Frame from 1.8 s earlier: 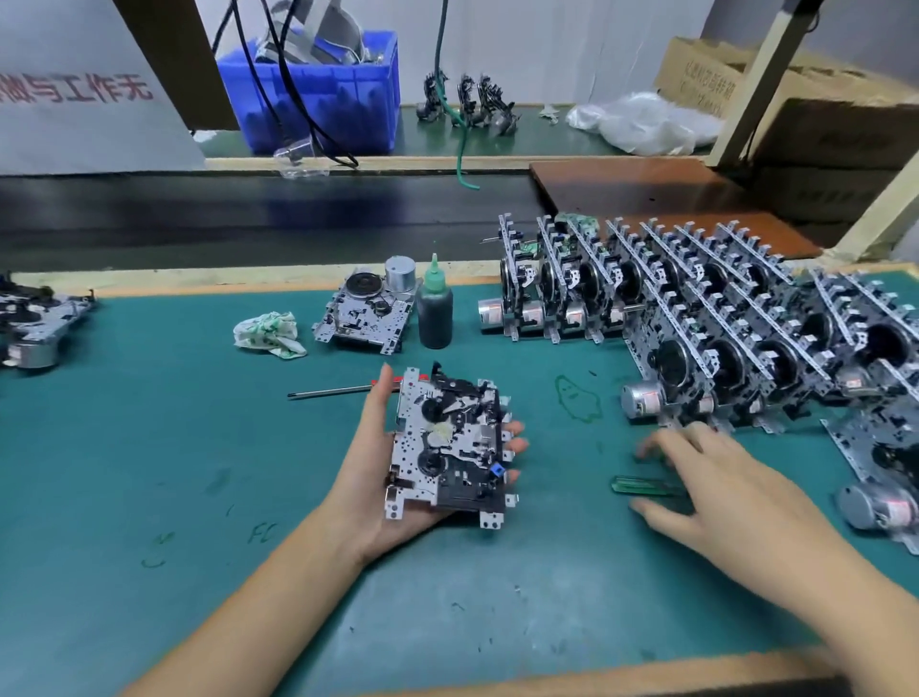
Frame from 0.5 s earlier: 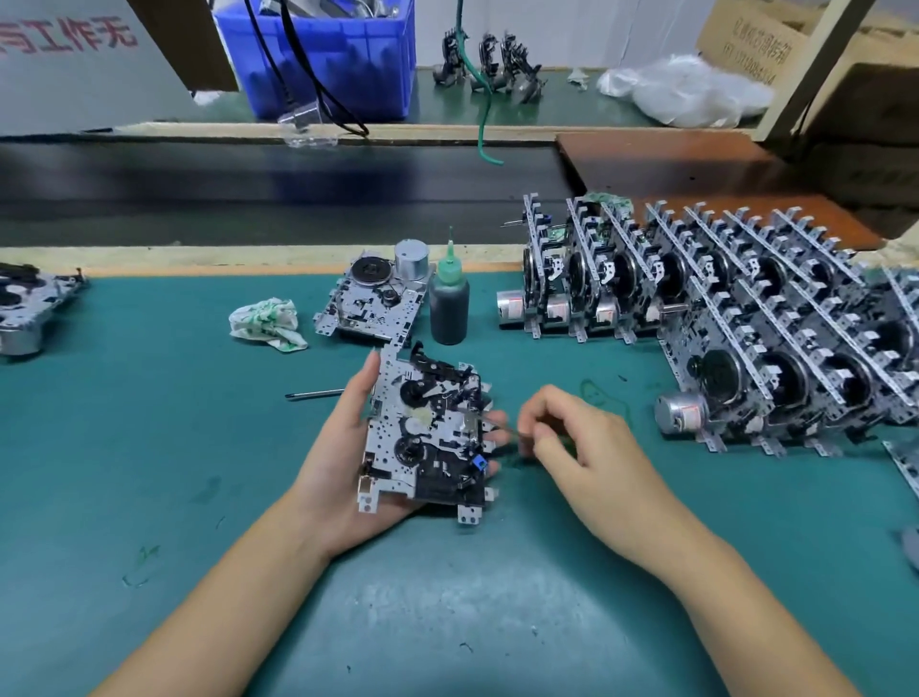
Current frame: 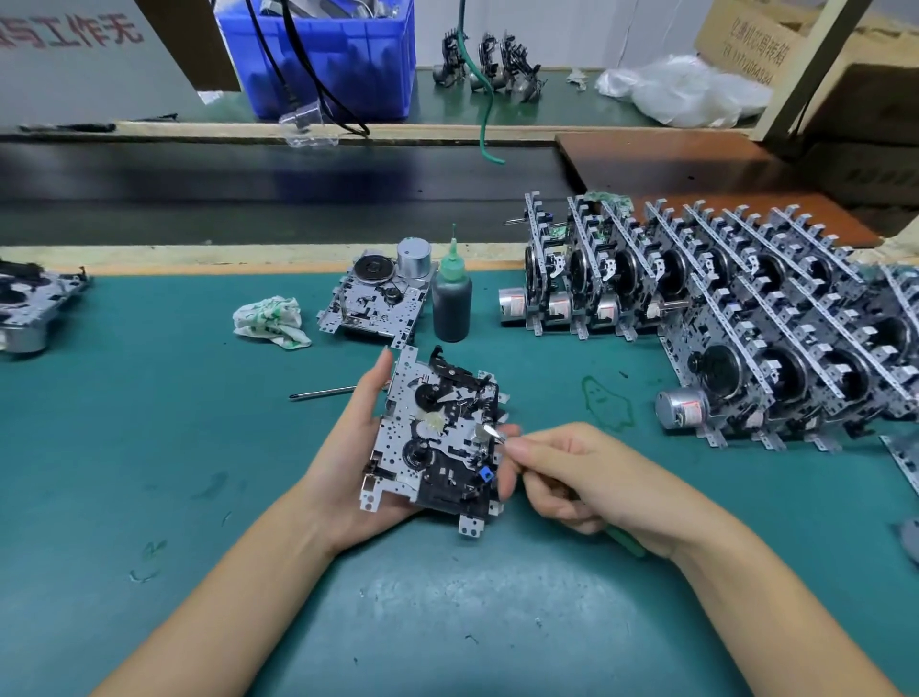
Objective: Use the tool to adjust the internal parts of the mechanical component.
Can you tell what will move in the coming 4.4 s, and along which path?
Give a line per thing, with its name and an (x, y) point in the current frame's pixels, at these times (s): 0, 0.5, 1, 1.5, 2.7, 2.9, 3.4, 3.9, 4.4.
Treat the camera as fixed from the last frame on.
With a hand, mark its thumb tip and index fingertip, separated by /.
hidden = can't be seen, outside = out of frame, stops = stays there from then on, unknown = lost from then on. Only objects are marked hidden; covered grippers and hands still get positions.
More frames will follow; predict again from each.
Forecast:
metal cassette mechanism: (435, 437) (440, 440) (444, 441) (447, 442) (469, 477) (493, 478) (487, 472) (503, 483) (498, 485)
green-handled screwdriver: (572, 496) (560, 512) (572, 516) (580, 525) (626, 469) stops
left hand: (399, 350)/(491, 399) (403, 358)/(491, 406) (406, 359)/(484, 398) (409, 361)/(489, 399) (366, 337)/(484, 437) (416, 420)/(383, 450) (491, 554)/(393, 559) (482, 592)/(393, 569) (471, 548)/(385, 568)
right hand: (497, 439)/(502, 500) (486, 450)/(526, 523) (480, 444)/(552, 503) (479, 450)/(558, 503) (517, 526)/(562, 461) (535, 545)/(583, 496) (526, 538)/(587, 527) (521, 547)/(601, 533) (528, 567)/(607, 538)

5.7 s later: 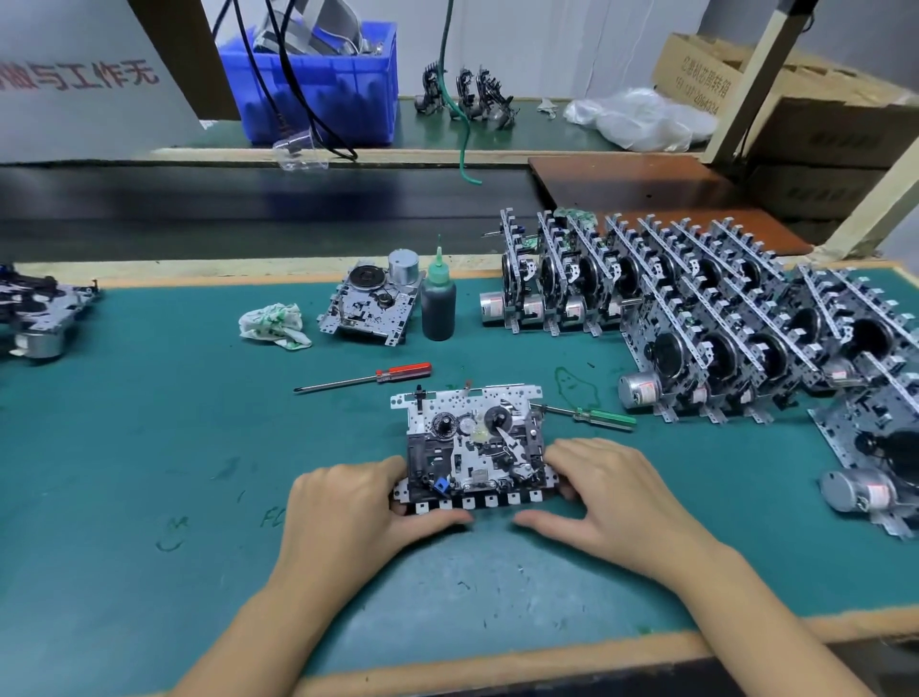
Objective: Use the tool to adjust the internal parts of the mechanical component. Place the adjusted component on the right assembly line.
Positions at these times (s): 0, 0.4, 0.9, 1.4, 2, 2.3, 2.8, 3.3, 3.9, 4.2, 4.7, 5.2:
metal cassette mechanism: (472, 447) (431, 415) (434, 425) stops
dark lubricant bottle with green nozzle: (438, 303) (438, 303) (435, 289) (594, 354) (553, 399) (546, 401) (540, 405) (564, 389) (536, 360) (534, 361) (517, 364) (507, 371)
green-stained white rag: (273, 325) (273, 325) (273, 325) (273, 325) (273, 325) (273, 325) (273, 325) (273, 325) (273, 325) (299, 317) (403, 345) (408, 361)
left hand: (469, 510)/(381, 516) (460, 484)/(381, 499) (446, 486)/(373, 510) (459, 491)/(379, 508) (450, 485)/(386, 498) (452, 486)/(389, 492) (452, 483)/(392, 495) (464, 495)/(390, 503) (268, 332)/(255, 291) (283, 299)/(276, 306) (387, 322)/(403, 340) (401, 365)/(405, 353)
right hand: (508, 513)/(567, 492) (483, 333)/(488, 326) (416, 302)/(429, 275) (575, 347)/(587, 343) (543, 356)/(555, 386) (527, 359)/(549, 390) (525, 360)/(539, 392) (553, 349)/(565, 371) (560, 342)/(519, 351) (555, 343)/(513, 347) (509, 355)/(500, 346) (499, 370)/(491, 354)

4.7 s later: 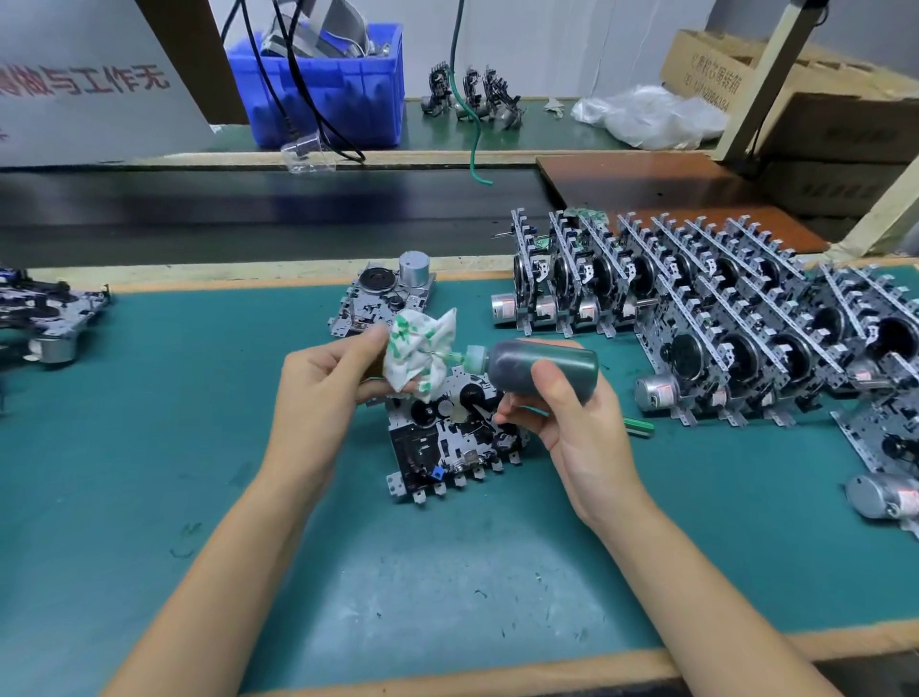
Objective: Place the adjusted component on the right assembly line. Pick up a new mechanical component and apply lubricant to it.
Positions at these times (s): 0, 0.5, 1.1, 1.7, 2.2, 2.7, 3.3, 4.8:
metal cassette mechanism: (454, 434) (454, 434) (454, 434) (454, 428) (444, 424) (421, 430) (454, 451) (466, 449)
dark lubricant bottle with green nozzle: (534, 368) (524, 375) (571, 354) (582, 360) stops
green-stained white rag: (418, 349) (424, 366) (292, 345) stops
left hand: (401, 326)/(417, 344) (415, 369)/(419, 357) (357, 348)/(366, 343) (408, 379)/(369, 420) (396, 371)/(380, 442) (386, 371)/(390, 420) (395, 360)/(399, 363) (475, 412)/(470, 378)
right hand: (526, 358)/(515, 349) (515, 373)/(505, 357) (540, 367)/(581, 343) (541, 373)/(555, 373) (508, 404)/(527, 442) (462, 469)/(501, 448) (472, 474)/(501, 409) (492, 418)/(525, 420)

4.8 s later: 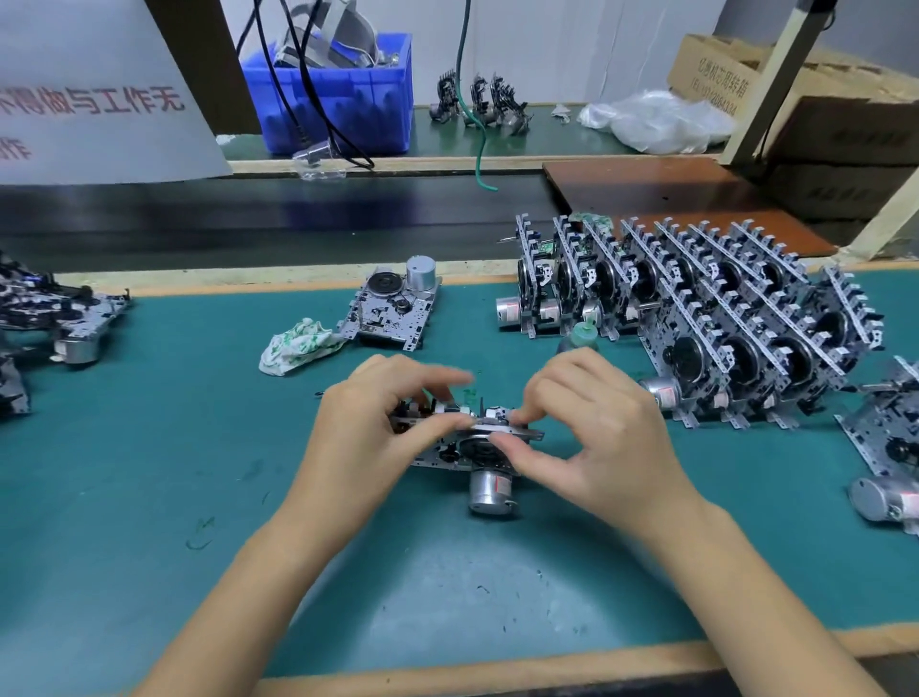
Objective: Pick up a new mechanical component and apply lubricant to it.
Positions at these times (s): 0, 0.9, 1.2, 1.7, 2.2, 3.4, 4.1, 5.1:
metal cassette mechanism: (467, 446) (458, 472) (475, 463) (477, 465) (481, 464) (478, 466) (479, 479) outside
left hand: (477, 411)/(472, 378) (404, 469)/(434, 446) (454, 494)/(436, 384) (467, 555)/(427, 385) (480, 554)/(446, 382) (472, 542)/(429, 393) (462, 512)/(447, 465) outside
right hand: (493, 417)/(526, 419) (517, 454)/(554, 515) (565, 419)/(560, 438) (563, 417)/(572, 504) (564, 428)/(569, 505) (546, 439)/(560, 487) (522, 468)/(531, 522) outside

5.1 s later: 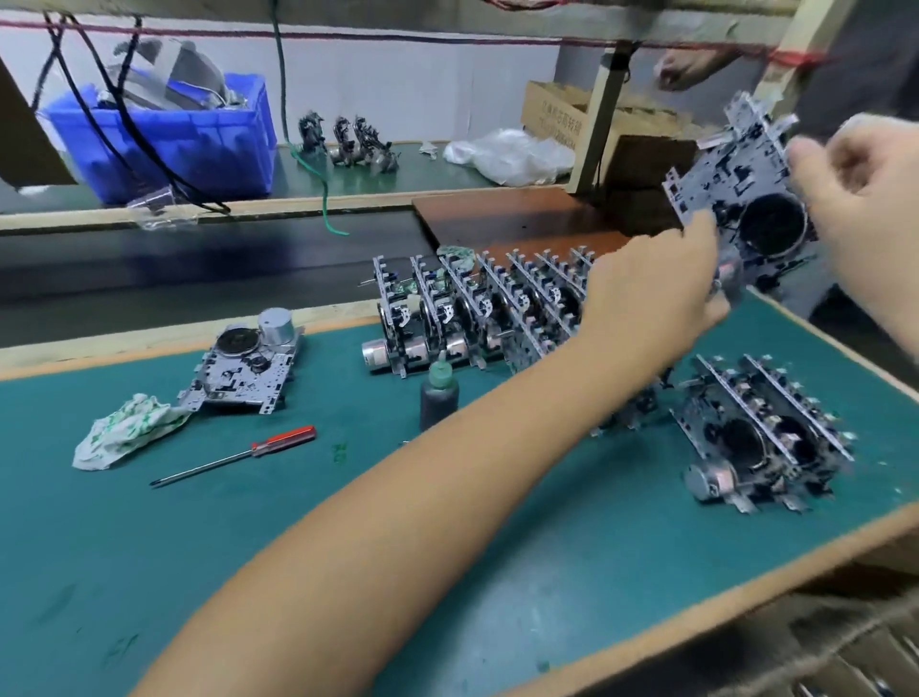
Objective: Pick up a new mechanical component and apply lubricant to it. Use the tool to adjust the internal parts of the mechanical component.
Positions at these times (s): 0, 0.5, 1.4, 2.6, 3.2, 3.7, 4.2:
metal cassette mechanism: (747, 201) (730, 321) (673, 325) stops
metal cassette mechanism: hidden hidden hidden outside outside (334, 499) (324, 496)
left hand: (725, 270)/(701, 232) (730, 330)/(696, 334) (309, 412)/(323, 415) outside outside (350, 569)/(295, 432) (360, 548)/(288, 455)
right hand: (799, 118)/(815, 189) (736, 285)/(759, 310) (312, 358)/(318, 353) outside outside (400, 464)/(386, 472) (395, 471)/(385, 465)

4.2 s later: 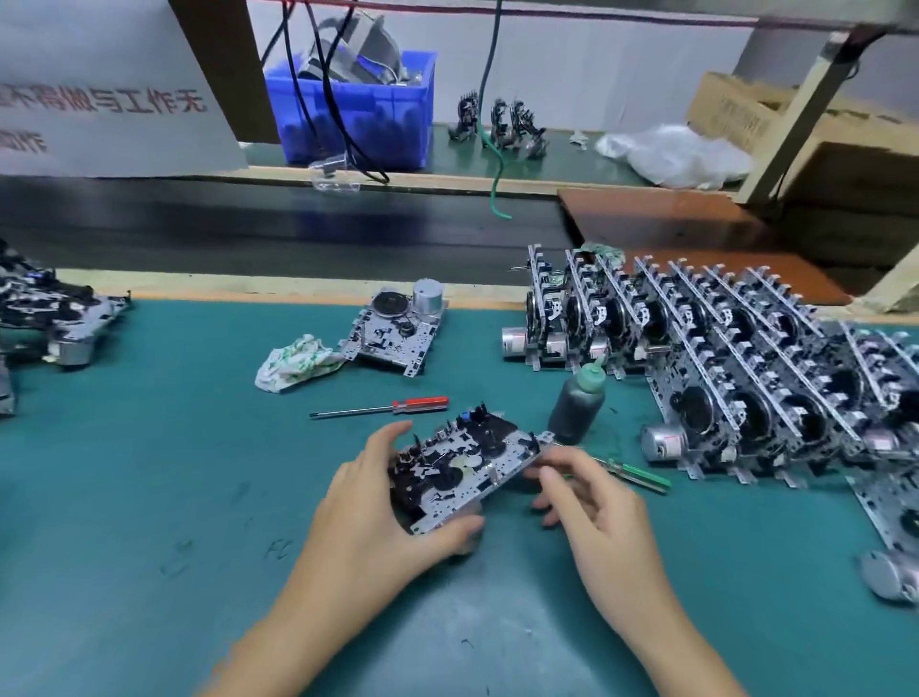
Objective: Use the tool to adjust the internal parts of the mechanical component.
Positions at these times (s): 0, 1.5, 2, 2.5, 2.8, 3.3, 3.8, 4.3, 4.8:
green-handled screwdriver: (606, 466) (606, 466) (606, 466) (606, 466) (606, 466) (606, 466) (587, 460) (601, 502) (551, 516)
metal cassette mechanism: (462, 470) (514, 517) (515, 516) (512, 520) (505, 519) (491, 463) (450, 461) stops
left hand: (494, 531)/(432, 422) (496, 603)/(489, 423) (496, 602)/(493, 428) (492, 616)/(490, 433) (492, 615)/(490, 426) (407, 377)/(535, 430) (433, 404)/(502, 423) (398, 379)/(498, 431) (409, 385)/(496, 435)
right hand: (532, 464)/(524, 456) (566, 457)/(550, 485) (566, 454)/(550, 482) (528, 584)/(523, 424) (527, 598)/(502, 436) (523, 516)/(433, 497) (571, 488)/(590, 471) (558, 457)/(565, 475) (485, 468)/(505, 530)

